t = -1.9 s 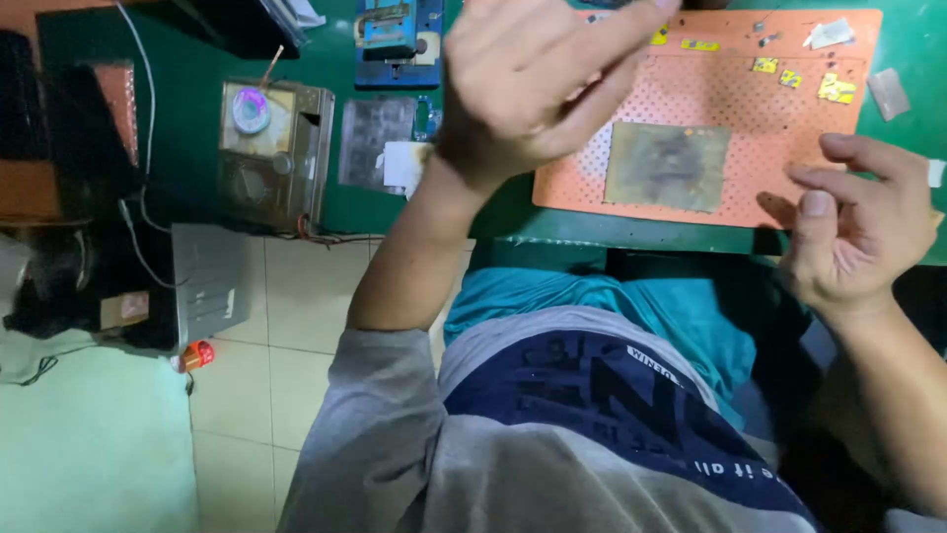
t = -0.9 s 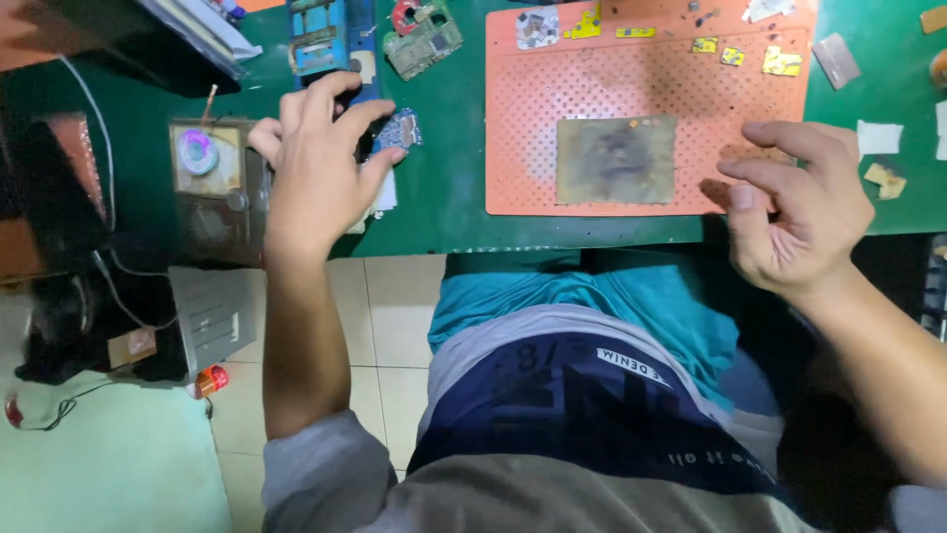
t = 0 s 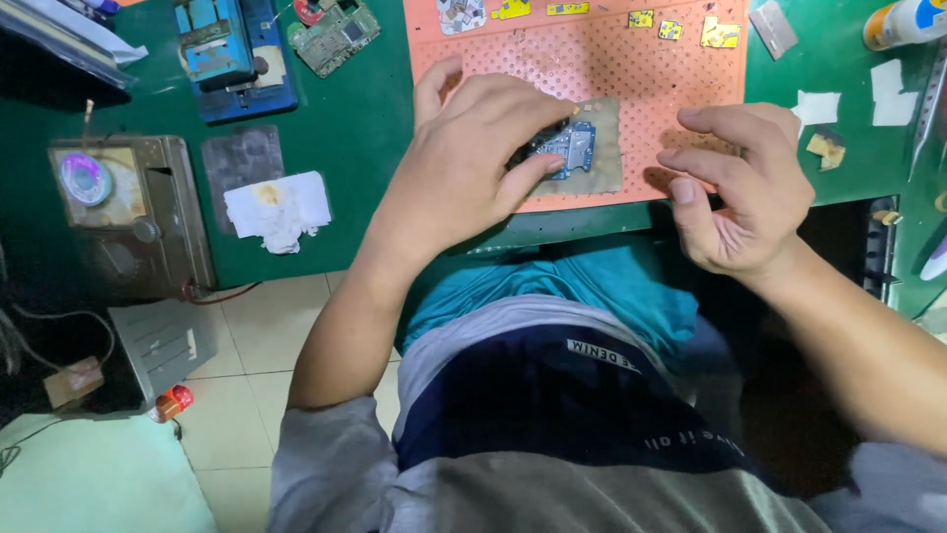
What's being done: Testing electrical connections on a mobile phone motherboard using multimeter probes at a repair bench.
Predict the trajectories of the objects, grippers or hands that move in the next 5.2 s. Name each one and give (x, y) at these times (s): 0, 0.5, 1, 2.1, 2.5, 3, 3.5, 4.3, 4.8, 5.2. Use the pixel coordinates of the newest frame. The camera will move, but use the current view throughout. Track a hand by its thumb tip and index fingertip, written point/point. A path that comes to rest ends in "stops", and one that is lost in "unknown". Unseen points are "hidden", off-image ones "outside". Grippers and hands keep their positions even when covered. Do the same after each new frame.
left hand: (560, 161)/(567, 113) (518, 163)/(522, 91) (507, 146)/(513, 92) (500, 155)/(511, 88) (500, 152)/(508, 94) (504, 157)/(508, 95) (506, 156)/(508, 99) (509, 159)/(512, 91) (518, 160)/(511, 86) (495, 162)/(508, 84)
right hand: (683, 179)/(670, 160) (655, 185)/(651, 160) (646, 186)/(647, 165) (644, 183)/(644, 168) stops

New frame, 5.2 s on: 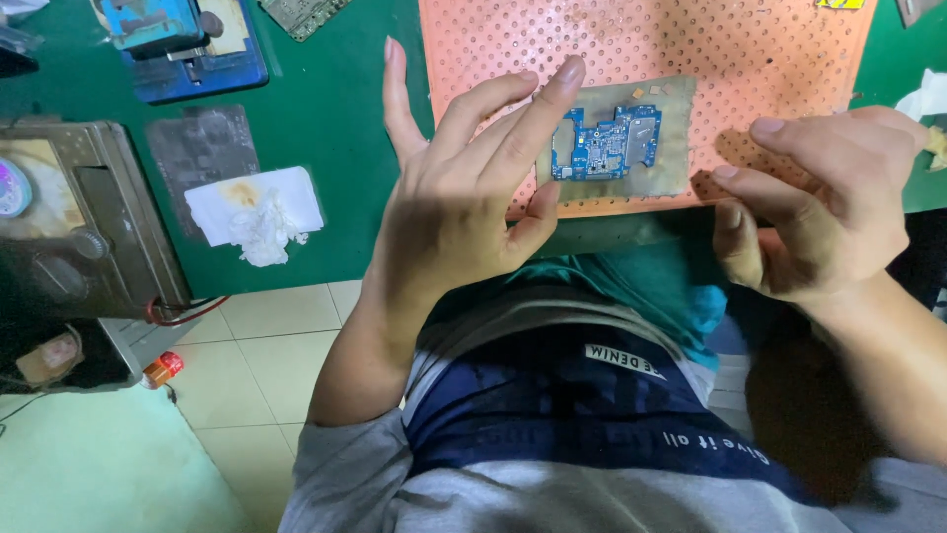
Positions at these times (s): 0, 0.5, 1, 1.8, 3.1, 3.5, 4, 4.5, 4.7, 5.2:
left hand: (536, 169)/(570, 76) (536, 166)/(574, 84) (532, 166)/(574, 83) (550, 173)/(566, 83) stops

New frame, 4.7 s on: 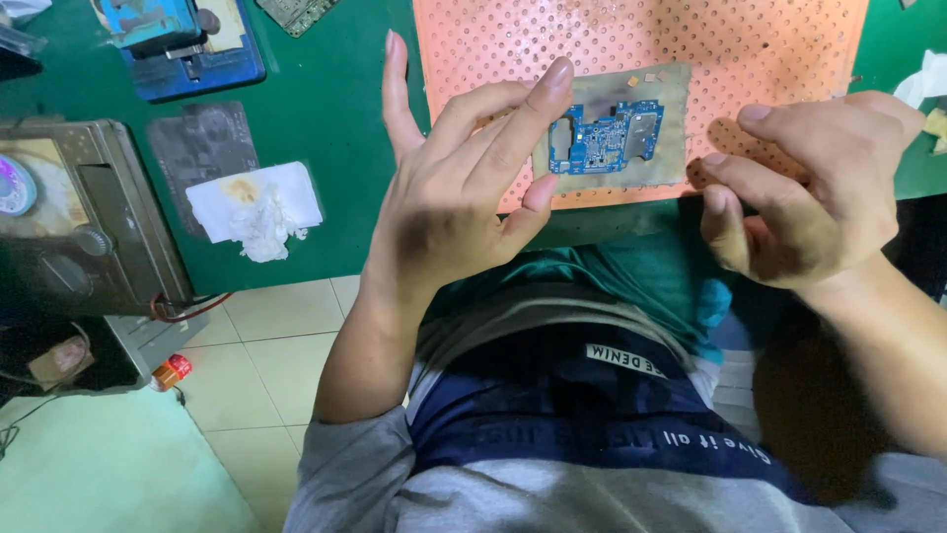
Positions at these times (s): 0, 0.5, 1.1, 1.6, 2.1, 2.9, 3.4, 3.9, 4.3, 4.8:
blue phone motherboard: (605, 139) (605, 139) (605, 139) (605, 139) (605, 139) (608, 212) (614, 201) (624, 195) (622, 194) (602, 304)
left hand: (552, 157)/(558, 80) (548, 157)/(558, 79) (545, 162)/(558, 82) (549, 158)/(560, 77) (548, 157)/(561, 75) (579, 218)/(575, 209) (551, 229)/(559, 247) (563, 224)/(572, 246) (579, 204)/(570, 231) (577, 246)/(579, 203)
right hand: (722, 196)/(705, 170) (722, 197)/(707, 168) (720, 196)/(707, 168) (718, 193)/(705, 169) (716, 196)/(706, 168) (680, 248)/(700, 177) (678, 241)/(705, 173) (677, 238)/(699, 174) (680, 237)/(705, 170) (626, 310)/(623, 303)

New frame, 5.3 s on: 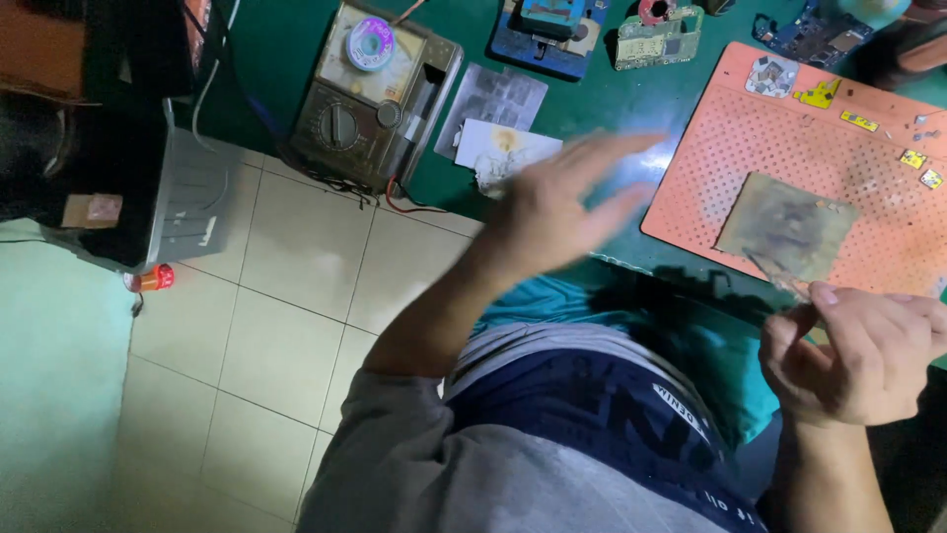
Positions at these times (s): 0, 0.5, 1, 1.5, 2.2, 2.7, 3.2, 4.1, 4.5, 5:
blue phone motherboard: (781, 280) (775, 240) (770, 233) (785, 235) (784, 233) (784, 233) (784, 233) (784, 233) (784, 233) (773, 222)
round desoldering wick spool: (370, 43) (416, 51) (500, 115) stops
red multimeter probe: hidden hidden hidden (449, 255) (690, 433) (725, 380) (712, 307) (668, 191) (725, 211) (723, 223)
black multimeter probe: hidden hidden hidden (467, 245) (639, 310) (723, 378) (753, 372) (923, 495) (871, 300) (855, 269)
left hand: (649, 195)/(661, 143) (432, 79)/(413, 56) (474, 284)/(459, 280) (457, 258)/(463, 259) (668, 461)/(672, 465) (691, 329)/(736, 289) (687, 308)/(691, 292) (693, 206)/(672, 191) (759, 239)/(761, 213) (764, 241)/(767, 220)
right hand: (830, 302)/(822, 294) (759, 263)/(763, 269) (778, 268)/(775, 257) (786, 278)/(796, 266) (615, 402)/(611, 396) (718, 396)/(687, 398) (730, 364)/(710, 349) (930, 510)/outside (801, 274)/(824, 267) (787, 250)/(810, 239)

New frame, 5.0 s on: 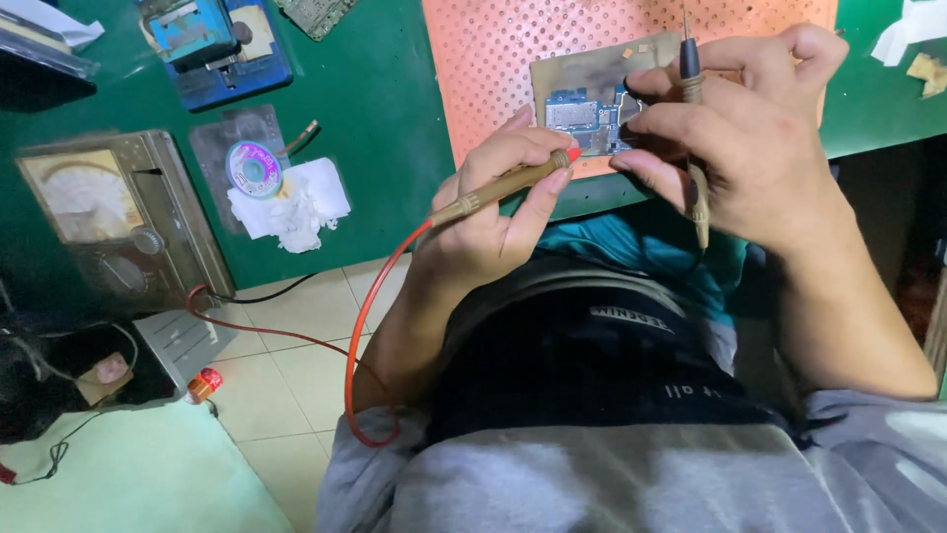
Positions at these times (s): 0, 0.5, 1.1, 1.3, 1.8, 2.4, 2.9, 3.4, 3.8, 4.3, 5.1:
red multimeter probe: (506, 185) (520, 193) (518, 193) (520, 193) (524, 196) (535, 195) (533, 193) (519, 198) stops
black multimeter probe: (695, 136) (732, 215) (701, 221) (694, 223) (685, 228) (690, 235) (691, 237) (711, 236) (707, 235) (702, 236) (691, 230)
left hand: (565, 176)/(548, 156) (570, 176)/(553, 156) (557, 176)/(551, 162) (553, 175)/(551, 164) (555, 174)/(549, 157) (560, 183)/(523, 171) (562, 175)/(551, 156) (550, 179)/(552, 167) stops
right hand: (611, 153)/(634, 122) (676, 195)/(687, 113) (644, 181)/(645, 155) (638, 177)/(638, 155) (627, 180)/(627, 150) (632, 185)/(633, 149) (632, 186)/(638, 148) (658, 187)/(648, 157) (657, 188)/(652, 154) (647, 189)/(642, 161) (632, 181)/(627, 154)

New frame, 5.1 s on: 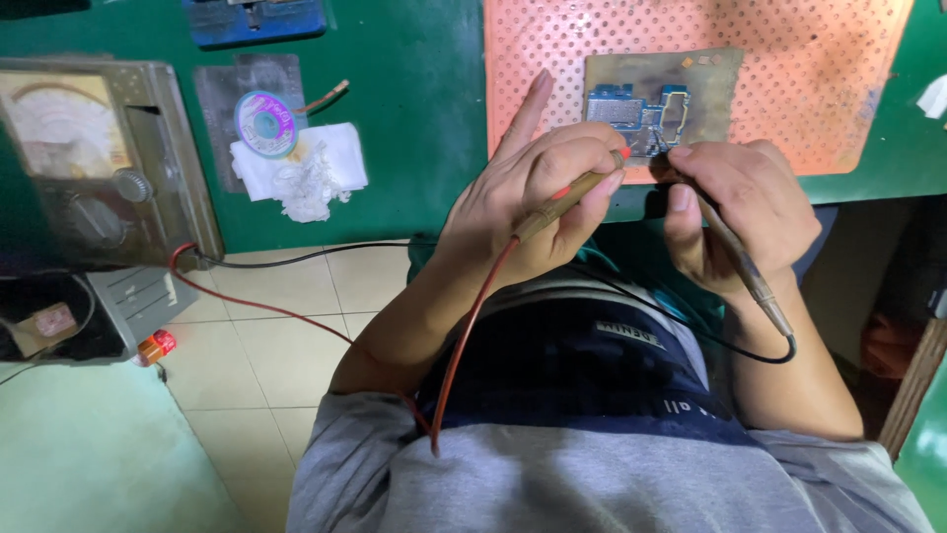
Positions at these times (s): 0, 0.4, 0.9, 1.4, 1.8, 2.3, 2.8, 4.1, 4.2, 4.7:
blue phone motherboard: (638, 120) (638, 120) (638, 120) (605, 123) (625, 151) (650, 188) (648, 184) (674, 133) (676, 131) (667, 114)
red multimeter probe: (570, 194) (576, 193) (520, 207) (451, 201) (443, 202) (449, 198) (462, 196) (526, 178) (536, 178) (556, 173)
black multimeter probe: (732, 249) (736, 251) (733, 219) (640, 165) (660, 191) (742, 250) (708, 219) (733, 184) (734, 183) (814, 217)
left hand: (607, 179)/(606, 161) (609, 171)/(610, 163) (577, 187)/(572, 194) (515, 179)/(478, 174) (509, 180)/(471, 174) (518, 176)/(480, 172) (526, 180)/(490, 171) (589, 169)/(573, 161) (596, 167)/(579, 163) (614, 159)/(605, 152)
right hand: (681, 191)/(675, 162) (683, 195)/(685, 155) (692, 165)/(673, 145) (569, 150)/(599, 89) (612, 168)/(620, 140) (681, 235)/(707, 218) (651, 206)/(701, 158) (660, 187)/(726, 132) (666, 174)/(729, 132) (766, 200)/(747, 115)

